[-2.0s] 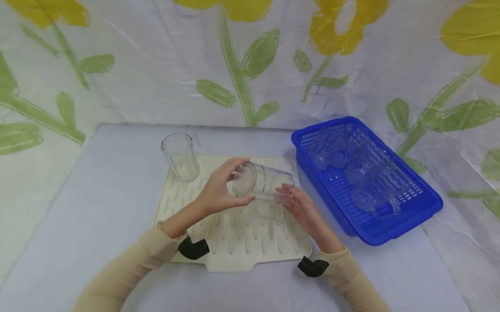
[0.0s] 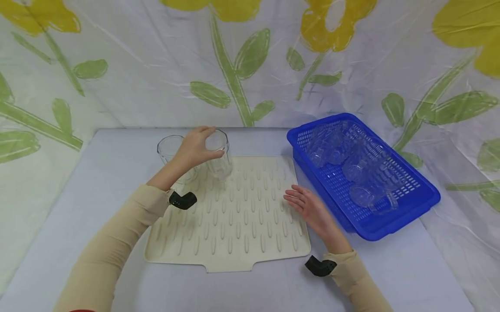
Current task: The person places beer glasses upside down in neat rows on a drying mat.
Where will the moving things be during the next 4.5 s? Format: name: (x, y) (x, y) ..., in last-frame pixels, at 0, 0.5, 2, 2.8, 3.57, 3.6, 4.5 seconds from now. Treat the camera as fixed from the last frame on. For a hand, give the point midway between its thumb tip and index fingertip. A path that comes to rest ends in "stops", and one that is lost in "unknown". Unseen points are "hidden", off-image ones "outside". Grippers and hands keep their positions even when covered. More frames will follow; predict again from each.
right hand: (295, 189) (295, 189) (296, 189) (296, 185) (328, 173) (329, 173) (356, 158)

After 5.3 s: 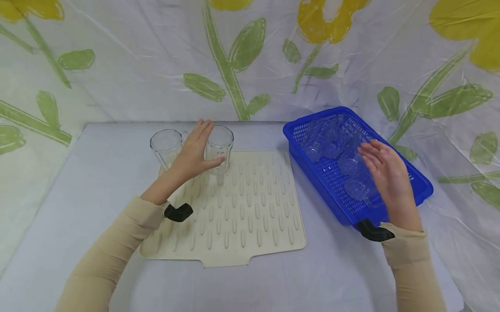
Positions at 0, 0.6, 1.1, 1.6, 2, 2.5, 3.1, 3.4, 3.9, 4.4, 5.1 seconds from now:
clear beer glass with handle: (368, 181) (368, 181) (368, 181) (368, 181) (368, 181) (368, 181) (368, 180) (368, 180) (368, 179) (371, 177) (369, 169)
left hand: (216, 141) (219, 145) (222, 151) unknown
right hand: (375, 147) (386, 151) (388, 150) (385, 157) (380, 161) (377, 163) (378, 164) (379, 165) (381, 164) (386, 164) (393, 157)

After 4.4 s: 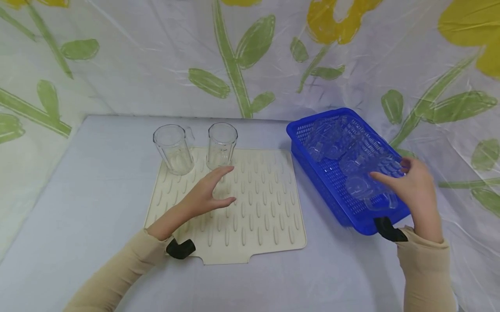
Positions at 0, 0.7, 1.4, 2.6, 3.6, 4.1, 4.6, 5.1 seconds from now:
clear beer glass with handle: (373, 179) (374, 171) (352, 161) (308, 173) (283, 184) (277, 191) (279, 189) (276, 184)
left hand: (230, 184) (229, 186) (234, 187) (246, 186) (247, 188) (250, 196) (251, 192) (252, 184)
right hand: (389, 167) (398, 160) (379, 158) (335, 164) (306, 178) (299, 183) stops

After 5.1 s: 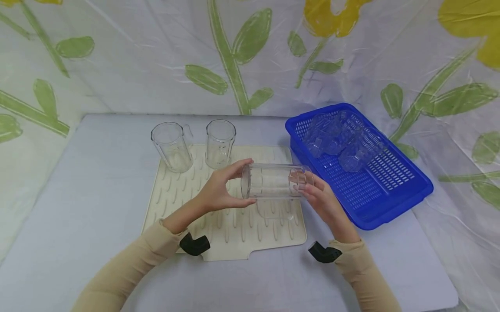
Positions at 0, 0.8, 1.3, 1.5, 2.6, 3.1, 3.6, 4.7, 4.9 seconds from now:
clear beer glass with handle: (275, 180) (272, 175) (268, 172) (267, 170) (267, 158) (267, 151) (263, 147) (267, 145) (267, 145)
left hand: (250, 181) (251, 170) (255, 167) (256, 164) (263, 145) (265, 138) (262, 135) (267, 132) (267, 131)
right hand: (298, 180) (292, 177) (286, 180) (287, 181) (296, 185) stops

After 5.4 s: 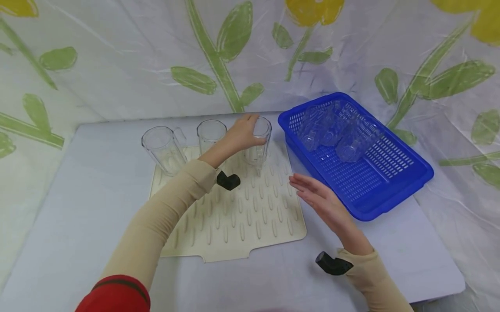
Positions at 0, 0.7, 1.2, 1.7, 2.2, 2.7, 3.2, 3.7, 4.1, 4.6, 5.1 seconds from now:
left hand: (259, 127) (258, 126) (255, 138) (251, 168) (251, 177) (249, 179) unknown
right hand: (300, 186) (326, 161) (328, 156) (332, 139) (352, 127) (368, 123) (372, 122) (373, 121) (373, 122) (374, 126) (371, 128)

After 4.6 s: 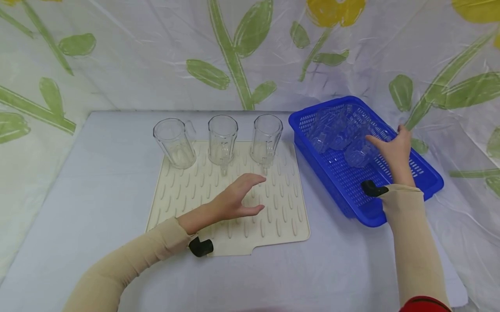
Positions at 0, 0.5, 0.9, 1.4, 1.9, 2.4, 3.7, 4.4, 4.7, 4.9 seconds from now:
clear beer glass with handle: (366, 146) (367, 146) (367, 147) (370, 148) (374, 144) (378, 135) (364, 139) (334, 153) (317, 162) (309, 162)
right hand: (385, 131) (382, 134) (380, 137) (382, 138) (388, 136) (394, 126) (385, 125) (364, 142) (349, 144) (341, 147)

